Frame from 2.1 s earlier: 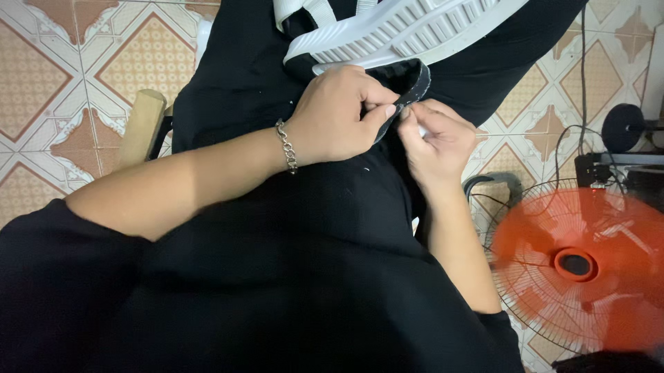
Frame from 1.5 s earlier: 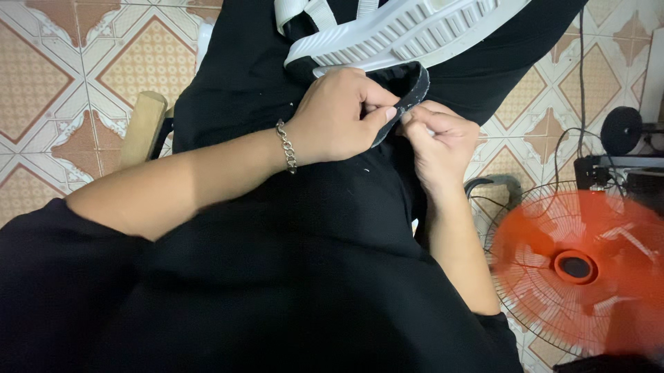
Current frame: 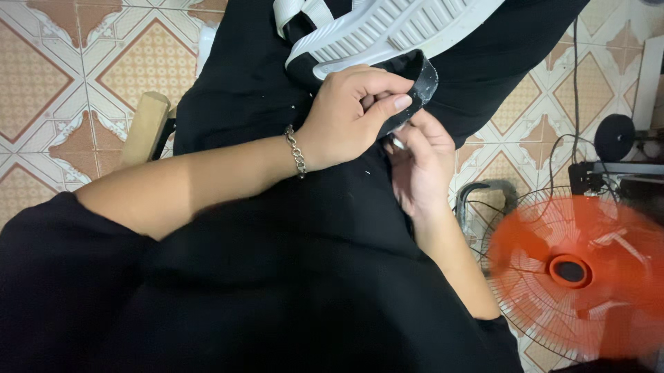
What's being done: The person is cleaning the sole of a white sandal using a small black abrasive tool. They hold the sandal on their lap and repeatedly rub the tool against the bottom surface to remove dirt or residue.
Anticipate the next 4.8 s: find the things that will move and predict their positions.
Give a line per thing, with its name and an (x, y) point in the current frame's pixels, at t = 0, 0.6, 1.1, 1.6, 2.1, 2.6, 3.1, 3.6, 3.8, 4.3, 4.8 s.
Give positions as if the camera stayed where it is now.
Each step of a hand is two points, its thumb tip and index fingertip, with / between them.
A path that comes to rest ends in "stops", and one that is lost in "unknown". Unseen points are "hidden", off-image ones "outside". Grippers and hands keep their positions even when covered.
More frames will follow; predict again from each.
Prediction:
curved black rubber strip: (417, 93) (418, 88) (407, 79) (383, 78) (387, 81) (387, 81) (385, 82) (384, 81) (387, 81) (379, 76) (387, 79)
left hand: (407, 101)/(414, 94) (413, 92)/(421, 84) (359, 77)/(344, 37) (378, 103)/(384, 88) (368, 102)/(376, 93) (373, 106)/(381, 93) (376, 107)/(384, 90) (376, 103)/(384, 90) (372, 109)/(379, 97) (375, 97)/(380, 85) (374, 100)/(388, 82)
right hand: (395, 127)/(397, 107) (396, 128)/(390, 129) (412, 112)/(401, 128) (385, 111)/(429, 82) (378, 121)/(382, 94) (381, 121)/(376, 97) (379, 126)/(373, 98) (389, 123)/(375, 97) (382, 128)/(377, 101) (374, 126)/(381, 80) (394, 121)/(396, 123)

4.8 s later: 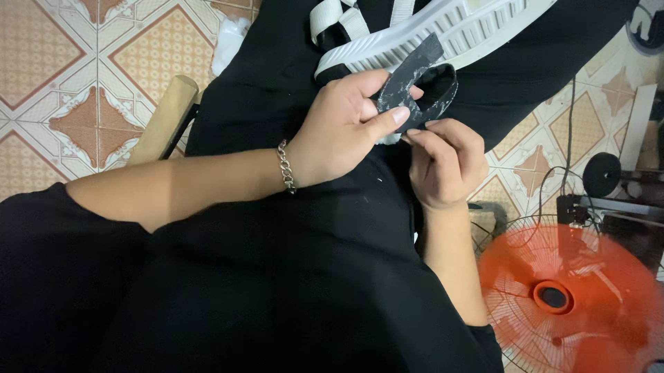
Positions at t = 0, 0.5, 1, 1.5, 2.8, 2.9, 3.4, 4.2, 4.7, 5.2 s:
left hand: (404, 109)/(417, 94) (405, 117)/(419, 95) stops
right hand: (418, 131)/(419, 133) (423, 127)/(417, 130) (426, 127)/(416, 132) (432, 131)/(421, 141) (426, 128)/(418, 133) (427, 129)/(418, 135) (428, 128)/(420, 133) (427, 143)/(425, 144) (424, 134)/(422, 135) (422, 135)/(418, 143)

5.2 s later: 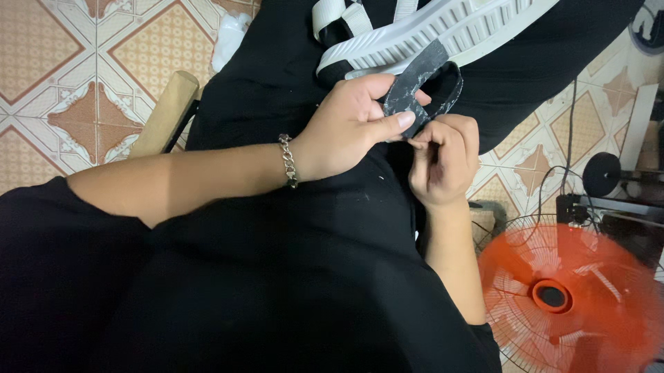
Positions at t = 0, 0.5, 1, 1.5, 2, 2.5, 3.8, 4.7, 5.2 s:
right hand: (426, 133)/(421, 141) (425, 140)/(421, 142) (433, 139)/(427, 144) (421, 131)/(428, 127) (427, 134)/(421, 138) (436, 136)/(432, 139) (494, 121)/(494, 119) (458, 119)/(475, 103) (454, 122)/(465, 99)

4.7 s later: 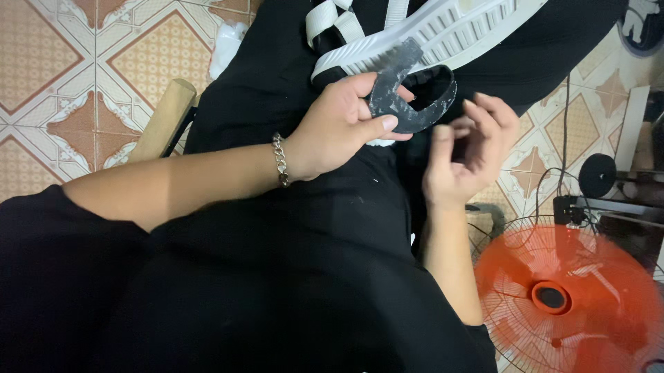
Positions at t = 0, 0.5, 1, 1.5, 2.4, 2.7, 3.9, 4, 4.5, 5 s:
curved black rubber strip: (410, 93) (411, 96) (424, 94) (442, 116) (417, 143) stops
left hand: (397, 122)/(411, 101) (397, 122)/(419, 101) (394, 113)/(409, 80) (426, 114)/(442, 87) (420, 135)/(428, 134) (416, 134)/(422, 131) (411, 130)/(425, 128) (410, 131)/(423, 129) (418, 134)/(434, 128) (415, 135)/(429, 131)
right hand: (449, 121)/(465, 105) (445, 124)/(455, 102) (419, 128)/(435, 101) (435, 135)/(464, 135) (428, 132)/(430, 130) (424, 132)/(426, 128) (429, 127)/(431, 134) (428, 128)/(431, 135) (438, 134)/(446, 126) (428, 132)/(432, 130)

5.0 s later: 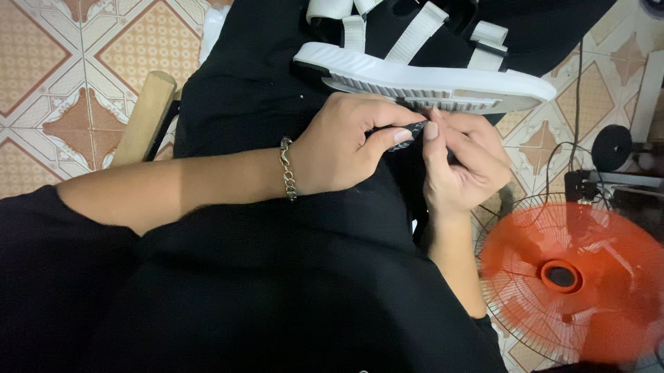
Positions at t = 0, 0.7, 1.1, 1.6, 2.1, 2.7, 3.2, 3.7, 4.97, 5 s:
curved black rubber strip: (412, 134) (408, 133) (414, 133) (413, 134) (419, 132) (419, 135) (416, 136) (416, 137) (425, 138) (425, 138)
left hand: (409, 126)/(425, 121) (401, 127)/(412, 127) (410, 124)/(425, 120) (410, 127)/(424, 121) (408, 130)/(431, 113) (405, 139)/(426, 123) (400, 141)/(421, 125) (403, 143)/(422, 127) (410, 141)/(430, 120) (411, 141)/(432, 120)
right hand: (424, 122)/(428, 118) (421, 115)/(420, 118) (440, 116)/(431, 117) (429, 114)/(428, 117) (431, 120)/(437, 124) (429, 126)/(430, 129) (424, 123)/(427, 129) (428, 129)/(427, 132) (435, 130)/(438, 132) (436, 131)/(439, 132)

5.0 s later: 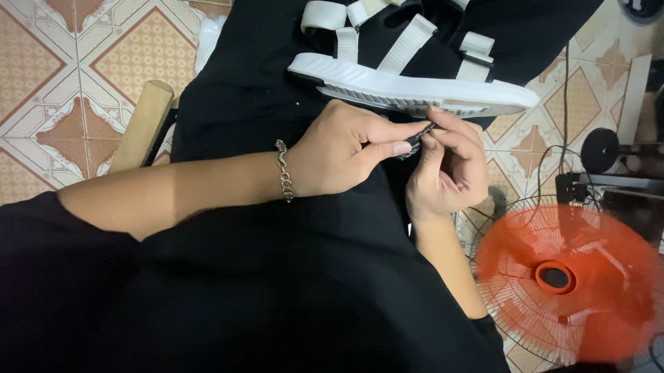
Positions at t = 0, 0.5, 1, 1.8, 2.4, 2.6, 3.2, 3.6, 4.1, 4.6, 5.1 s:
left hand: (403, 143)/(422, 123) (403, 143)/(425, 126) (399, 147)/(423, 131) (407, 138)/(426, 114) (396, 146)/(419, 129) (398, 149)/(421, 132) (405, 138)/(425, 117) (406, 126)/(419, 115) (403, 127)/(416, 130) (399, 129)/(417, 125) (395, 124)/(414, 130)
right hand: (426, 133)/(430, 134) (429, 128)/(431, 131) (434, 135)/(429, 137) (426, 132)/(441, 131) (427, 132)/(426, 137) (425, 136)/(423, 138) (437, 139)/(435, 138) (419, 134)/(455, 139) (422, 137)/(455, 153) (412, 137)/(442, 159) (416, 139)/(451, 154)

